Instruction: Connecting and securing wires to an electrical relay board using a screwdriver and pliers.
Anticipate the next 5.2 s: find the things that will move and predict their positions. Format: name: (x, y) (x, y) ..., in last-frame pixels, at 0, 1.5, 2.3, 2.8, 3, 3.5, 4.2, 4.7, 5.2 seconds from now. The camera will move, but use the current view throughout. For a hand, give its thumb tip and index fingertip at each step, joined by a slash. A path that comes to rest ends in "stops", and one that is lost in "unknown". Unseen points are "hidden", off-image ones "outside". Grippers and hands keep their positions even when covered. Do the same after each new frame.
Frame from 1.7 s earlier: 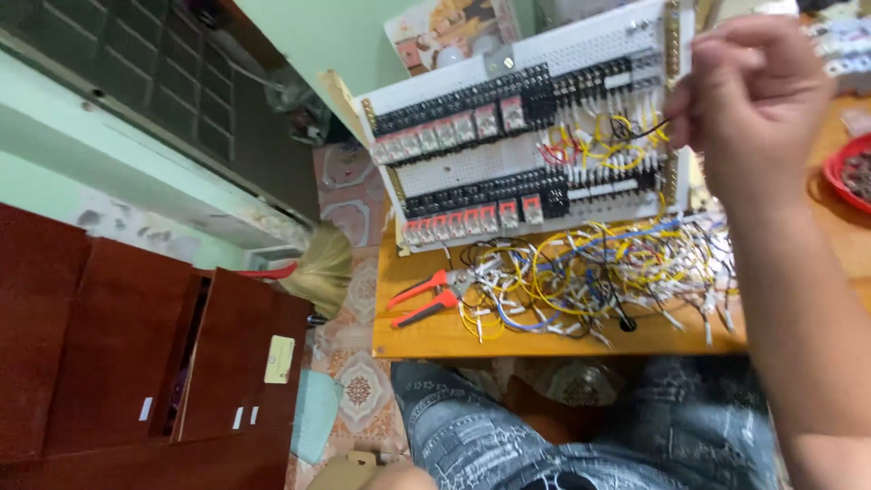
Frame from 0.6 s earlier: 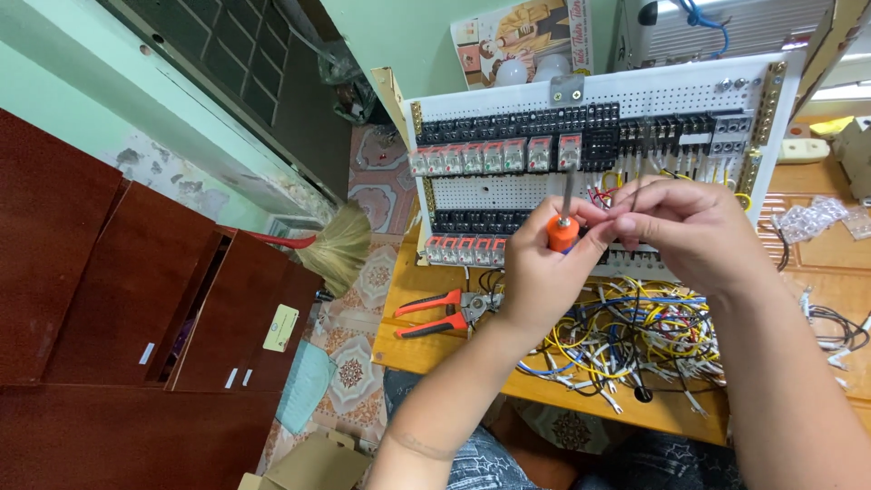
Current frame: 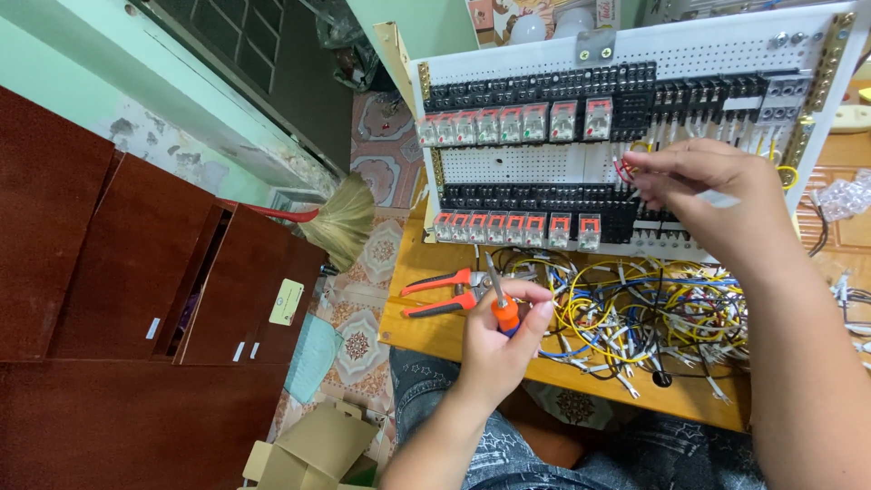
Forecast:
orange and blue screwdriver: (505, 312) (496, 338) (509, 351) (516, 356) (536, 346) (534, 342) (528, 340) (532, 297) (552, 272)
black wire with white ferrules: (687, 184) (699, 157) (697, 164) (699, 162) (699, 160) (702, 165) (701, 168) (704, 162) (710, 164)
left hand: (546, 306)/(546, 302) (532, 336)/(534, 334) (544, 350)/(546, 343) (552, 358)/(550, 339) (548, 366)/(535, 323) (545, 362)/(537, 327) (538, 358)/(528, 323) (536, 320)/(518, 292) (539, 301)/(515, 290)
right hand: (641, 182)/(628, 158) (635, 179)/(633, 176) (646, 177)/(629, 177) (647, 180)/(631, 180) (648, 182)/(635, 183) (649, 184)/(640, 182) (647, 186)/(637, 184) (636, 186)/(634, 166) (636, 184)/(641, 181)

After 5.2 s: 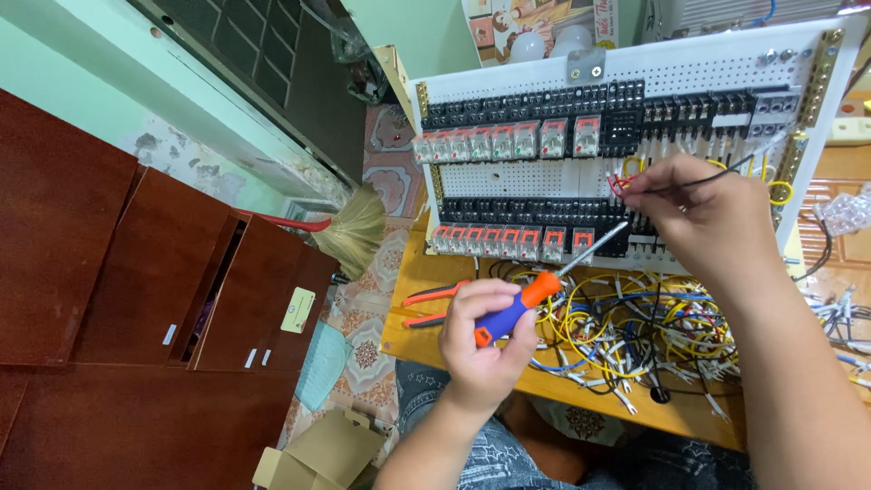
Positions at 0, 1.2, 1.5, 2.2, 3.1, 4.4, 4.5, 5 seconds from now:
orange and blue screwdriver: (542, 287) (578, 284) (601, 274) (629, 267) (624, 267) (619, 268) (608, 290) (600, 245)
black wire with white ferrules: (704, 180) (704, 190) (707, 187) (701, 186) (696, 188) (705, 195) (700, 186) (663, 188)
left hand: (529, 315)/(505, 304) (583, 329)/(548, 332) (610, 318)/(594, 325) (643, 342)/(656, 335) (644, 320)/(687, 305) (632, 316)/(654, 319) (613, 342)/(619, 343) (639, 232)/(643, 194)
right hand: (631, 200)/(635, 196) (635, 207)/(635, 202) (636, 209)/(634, 198) (637, 208)/(633, 194) (631, 206)/(631, 198) (636, 209)/(632, 198) (647, 207)/(639, 191) (658, 186)/(677, 178)

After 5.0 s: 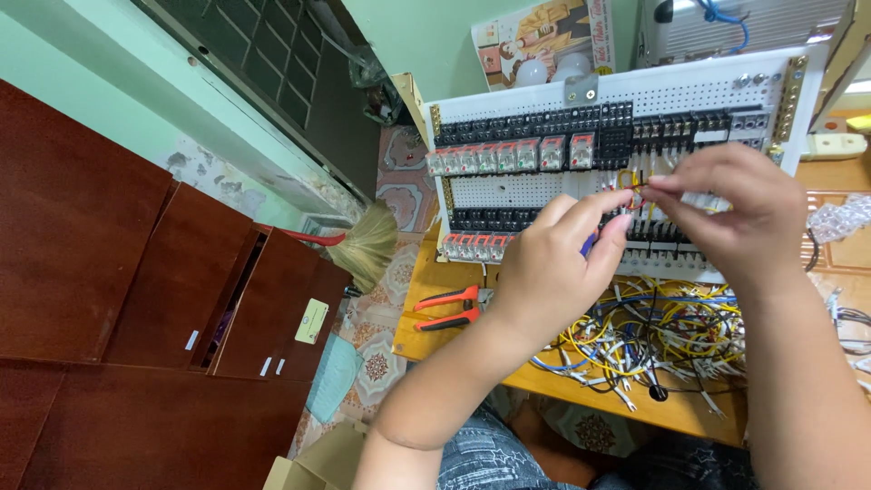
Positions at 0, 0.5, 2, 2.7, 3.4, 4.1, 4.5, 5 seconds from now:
orange and blue screwdriver: (589, 242) (597, 226) (526, 228) (563, 211) (599, 193) (593, 189) (588, 188) (596, 188)
black wire with white ferrules: (645, 192) (627, 222) hidden (632, 185) (628, 196) (635, 203) (624, 195) (627, 192)
left hand: (623, 230)/(626, 196) (627, 237)/(625, 203) (636, 192)/(660, 173) (621, 192)/(614, 186) (618, 190)/(621, 202) (624, 178)/(621, 187) (621, 178)/(621, 186) (628, 181)/(625, 191)
right hand: (643, 191)/(659, 183) (622, 216)/(642, 218) (648, 206)/(653, 212) (630, 196)/(637, 175) (624, 200)/(625, 194) (637, 224)/(635, 192) (624, 200)/(631, 190) (630, 196)/(634, 200)

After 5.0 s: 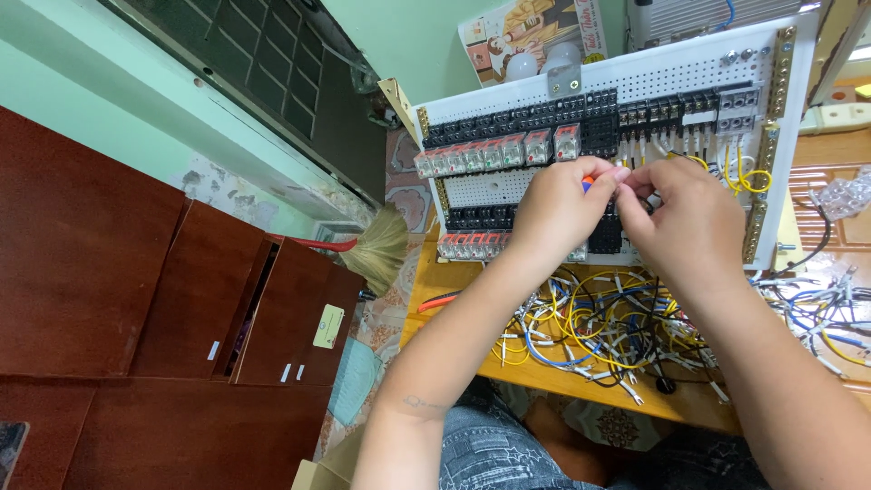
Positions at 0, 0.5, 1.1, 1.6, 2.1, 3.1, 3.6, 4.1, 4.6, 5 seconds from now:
orange and blue screwdriver: (588, 182) (514, 264) (421, 369) (415, 377) (420, 374) (426, 371) (533, 249) (602, 178) (605, 177) (595, 165)
left hand: (619, 173)/(619, 183) (547, 249)/(554, 229) (436, 355)/(446, 324) (429, 365)/(439, 336) (434, 372)/(437, 333) (441, 383)/(438, 336) (541, 295)/(496, 262) (608, 212)/(584, 175) (688, 232)/(632, 173) (672, 178)/(651, 122)
right hand: (623, 188)/(629, 192) (621, 188)/(632, 195) (617, 180)/(625, 189) (616, 174)/(624, 182) (615, 171)/(625, 184) (616, 173)/(625, 184) (617, 172)/(626, 184) (619, 173)/(629, 184) (625, 187)/(632, 187) (635, 181)/(642, 202)

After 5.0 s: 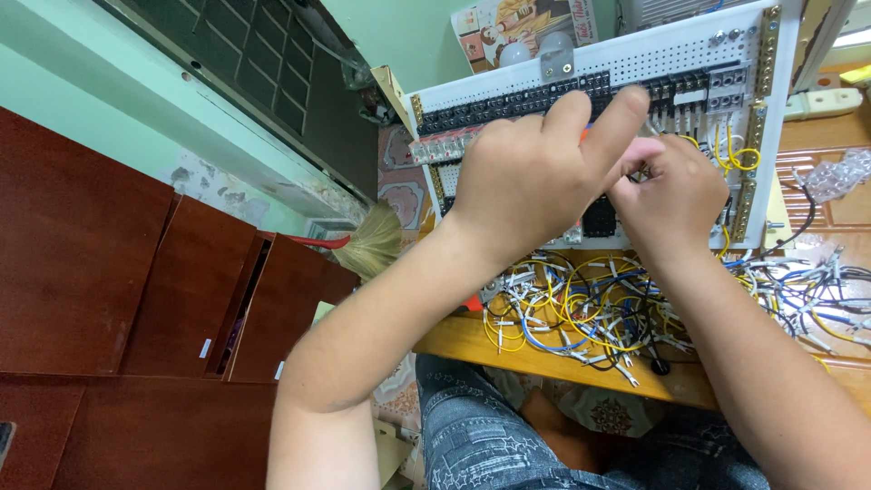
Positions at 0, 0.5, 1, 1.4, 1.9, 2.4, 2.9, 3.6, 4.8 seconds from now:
orange and blue screwdriver: (585, 136) (597, 149) (610, 162) (600, 150) (589, 134) (591, 135) (583, 121) (599, 137) (468, 328)
left hand: (660, 147)/(639, 89) (631, 184)/(691, 134) (619, 167)/(675, 118) (619, 153)/(629, 89) (638, 166)/(616, 124) (604, 176)/(644, 106) (619, 142)/(652, 88) (602, 169)/(643, 138) (448, 334)/(460, 324)
right hand: (625, 161)/(632, 182) (626, 156)/(626, 164) (623, 157)/(628, 168) (618, 158)/(620, 157) (623, 159)/(635, 167) (627, 148)/(648, 169) (620, 152)/(639, 161) (625, 154)/(643, 167) (615, 176)/(621, 157)

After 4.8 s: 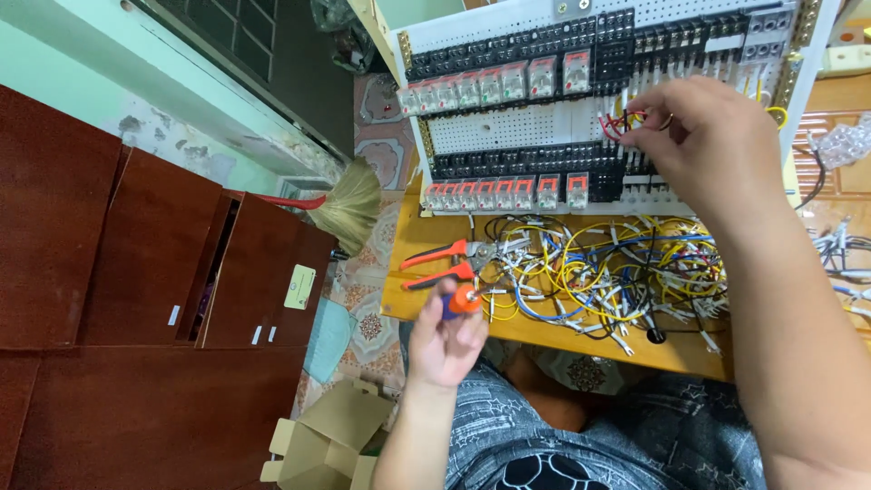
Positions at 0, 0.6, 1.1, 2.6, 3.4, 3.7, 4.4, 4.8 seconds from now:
orange and blue screwdriver: (464, 299) (516, 391) (509, 380) (527, 375) (517, 378) (508, 358) (469, 266) (605, 149)
black wire with white ferrules: (640, 125) (630, 152) (630, 152) (630, 152) (630, 152) (630, 152) (630, 152) hidden
black wire with white ferrules: hidden hidden hidden (819, 293) (569, 376) (563, 363) hidden hidden
left hand: (442, 305)/(456, 295) (491, 402)/(519, 377) (484, 393)/(514, 368) (522, 397)/(545, 363) (548, 409)/(552, 384) (536, 386)/(552, 370) (516, 280)/(501, 256) (622, 164)/(612, 131)
right hand: (627, 135)/(637, 113) (633, 185)/(673, 176) (631, 256)/(637, 254) (835, 291)/(841, 294) (614, 395)/(609, 381) (612, 375)/(612, 369) (605, 267)/(571, 250) (625, 182)/(628, 154)

